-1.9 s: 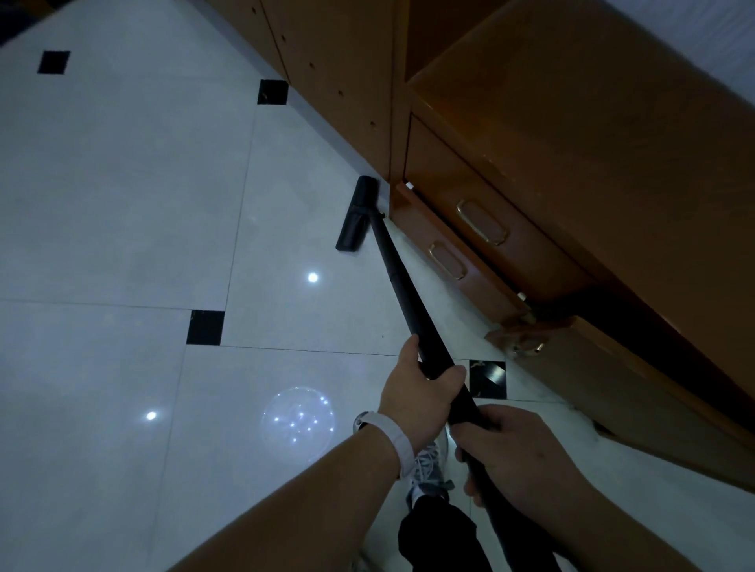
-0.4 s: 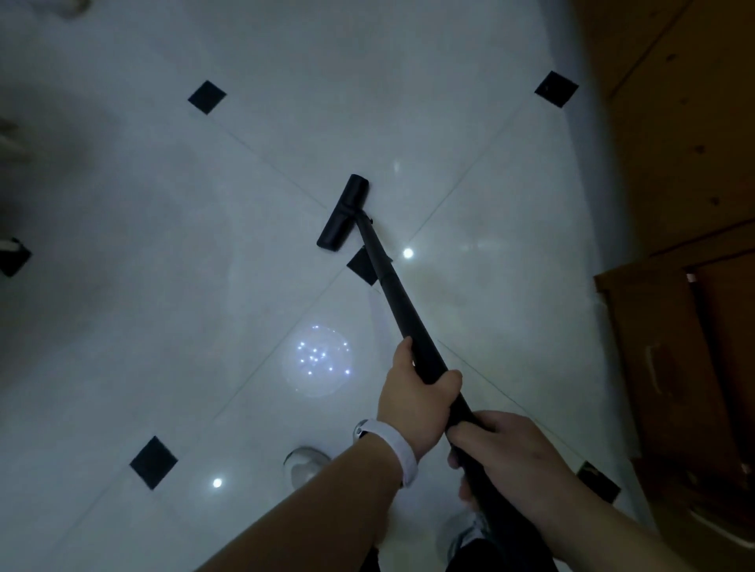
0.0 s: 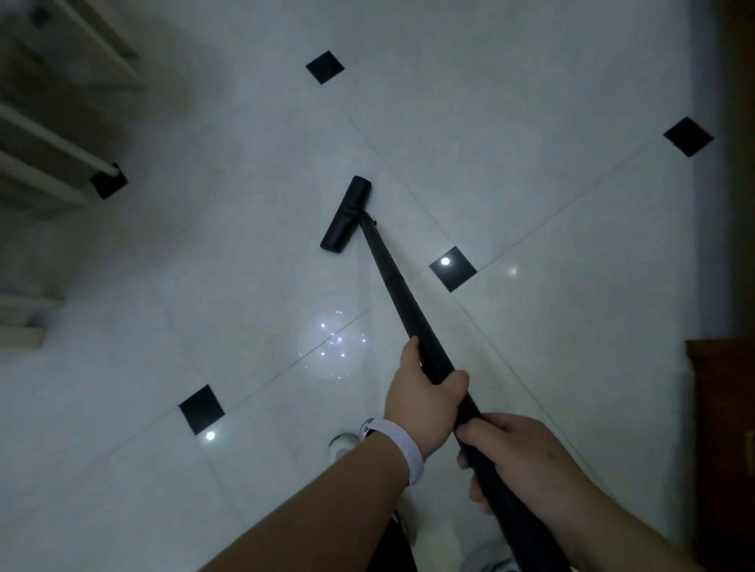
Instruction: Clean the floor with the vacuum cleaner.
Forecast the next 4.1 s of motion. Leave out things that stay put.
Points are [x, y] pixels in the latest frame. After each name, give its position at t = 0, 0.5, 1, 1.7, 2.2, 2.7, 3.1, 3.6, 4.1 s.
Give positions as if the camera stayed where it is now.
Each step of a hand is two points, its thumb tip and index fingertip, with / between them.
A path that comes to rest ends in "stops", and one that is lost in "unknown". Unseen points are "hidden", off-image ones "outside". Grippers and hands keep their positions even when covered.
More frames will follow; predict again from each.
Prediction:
black vacuum cleaner wand with floor nozzle: [408, 311] [254, 302] [160, 318] [161, 353] [268, 361] [415, 349] [481, 304] [385, 196] [306, 137]
left hand: [462, 369]/[424, 331] [312, 338]/[283, 316] [220, 342]/[198, 327] [226, 371]/[201, 358] [335, 388]/[299, 369] [478, 392]/[434, 363] [533, 357]/[483, 324] [427, 237]/[395, 222] [354, 175]/[328, 170]
right hand: [460, 436]/[458, 460] [301, 396]/[307, 420] [202, 397]/[214, 418] [212, 432]/[229, 451] [337, 462]/[348, 484] [499, 471]/[507, 500] [549, 427]/[555, 455] [414, 284]/[408, 307] [330, 213]/[319, 228]

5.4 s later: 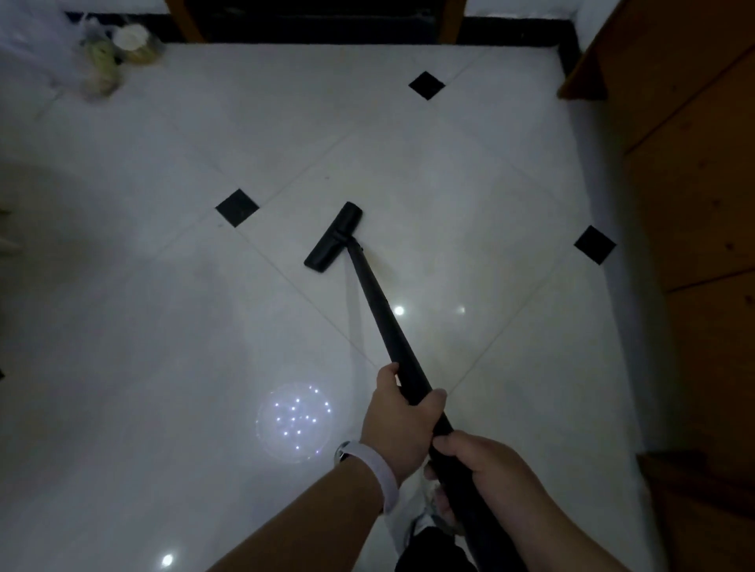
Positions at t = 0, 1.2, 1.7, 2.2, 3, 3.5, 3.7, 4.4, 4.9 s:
black vacuum cleaner wand with floor nozzle: [395, 339] [606, 318] [592, 304] [496, 230] [365, 136] [327, 135] [332, 135] [382, 165] [308, 170]
left hand: [442, 387]/[407, 360] [632, 377]/[586, 346] [622, 362]/[578, 328] [529, 284]/[495, 259] [395, 174]/[369, 169] [358, 165]/[334, 161] [364, 170]/[339, 167] [420, 191]/[382, 193] [346, 191]/[316, 195]
right hand: [431, 445]/[427, 475] [654, 448]/[633, 447] [631, 441]/[621, 432] [525, 342]/[521, 343] [387, 187]/[391, 204] [351, 190]/[352, 207] [353, 180]/[358, 204] [439, 225]/[440, 236] [359, 220]/[360, 230]

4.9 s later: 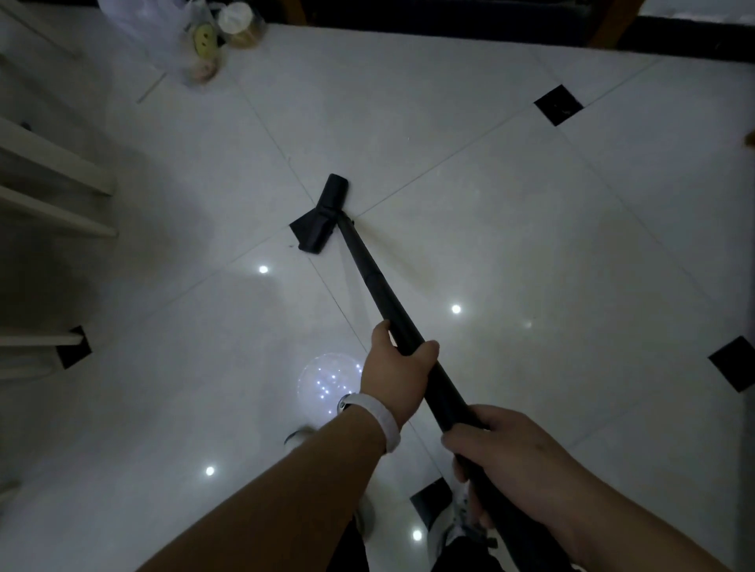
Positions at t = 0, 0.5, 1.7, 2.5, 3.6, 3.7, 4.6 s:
black vacuum cleaner wand with floor nozzle: [392, 310] [273, 300] [214, 193] [376, 152] [267, 58] [259, 50] [215, 13]
left hand: [434, 338]/[395, 316] [320, 331]/[294, 310] [256, 214]/[250, 208] [413, 186]/[381, 179] [305, 91]/[287, 94] [295, 79]/[278, 85] [248, 36]/[236, 46]
right hand: [445, 441]/[442, 447] [305, 425]/[301, 426] [226, 276]/[228, 284] [413, 243]/[408, 249] [283, 118]/[284, 130] [272, 106]/[275, 119] [212, 48]/[215, 63]

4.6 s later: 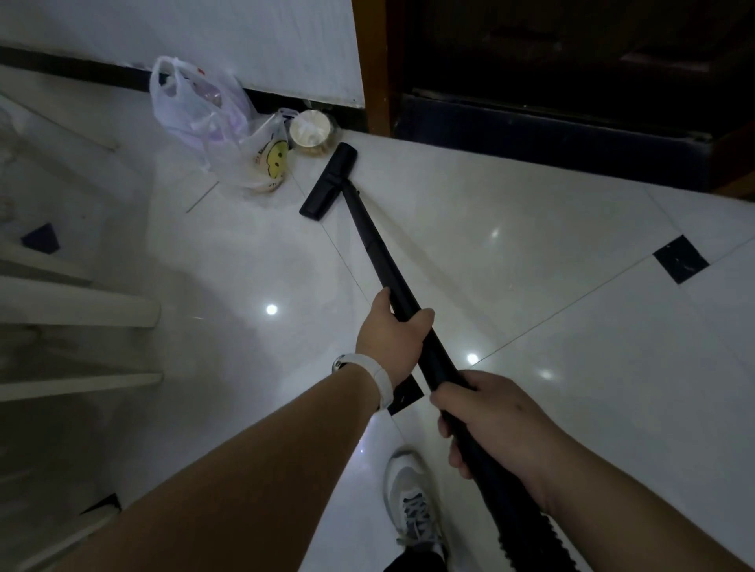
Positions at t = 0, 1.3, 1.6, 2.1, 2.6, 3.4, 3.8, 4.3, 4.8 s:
black vacuum cleaner wand with floor nozzle: [395, 285] outside outside outside outside outside outside outside outside
left hand: [430, 305]/[390, 284] outside outside outside outside outside outside outside outside
right hand: [431, 398]/[428, 409] outside outside outside outside outside outside outside outside

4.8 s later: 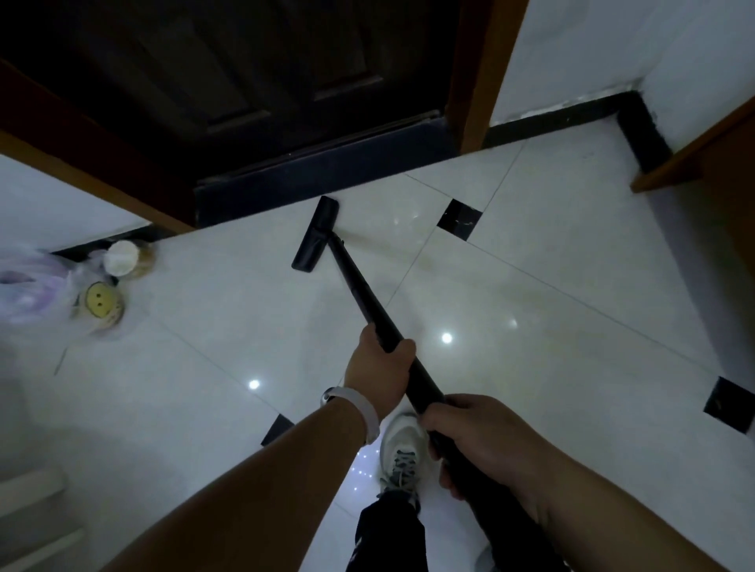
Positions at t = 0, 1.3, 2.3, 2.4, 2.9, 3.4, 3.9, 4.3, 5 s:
black vacuum cleaner wand with floor nozzle: [375, 314] [452, 384] [695, 388] [738, 419] outside outside outside outside outside
left hand: [409, 338]/[391, 324] [494, 409]/[469, 390] [700, 426]/[676, 401] [742, 461]/[717, 432] outside outside outside outside outside
right hand: [421, 425]/[425, 439] [542, 538]/[553, 560] [735, 555]/[731, 567] outside outside outside outside outside outside

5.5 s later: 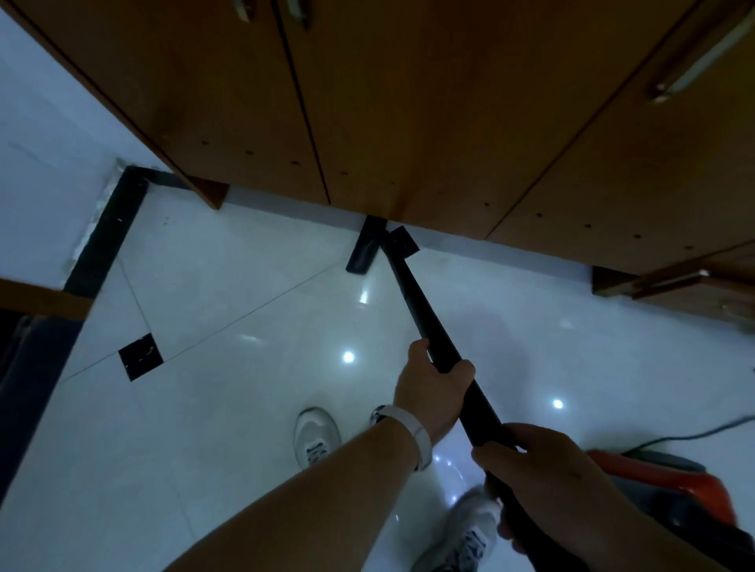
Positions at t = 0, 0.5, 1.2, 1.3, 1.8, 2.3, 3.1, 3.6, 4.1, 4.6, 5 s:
black vacuum cleaner wand with floor nozzle: [429, 326] [575, 375] [559, 397] [526, 394] [316, 378] [121, 352] [56, 289] [86, 290] [136, 307] [253, 343] [427, 384]
left hand: [468, 360]/[438, 339] [611, 416]/[566, 386] [586, 434]/[540, 403] [552, 427]/[511, 399] [358, 400]/[336, 381] [176, 360]/[166, 350] [102, 287]/[95, 283] [130, 290]/[126, 286] [183, 312]/[176, 306] [301, 357]/[280, 343] [463, 446]/[453, 392]
right hand: [476, 457]/[483, 478] [656, 537]/[658, 560] [645, 569]/outside [608, 559]/[603, 570] [359, 514]/[362, 530] [130, 448]/[134, 468] [38, 344]/[42, 359] [75, 347]/[78, 361] [141, 382]/[146, 396] [299, 446]/[305, 447] [483, 471]/[489, 455]

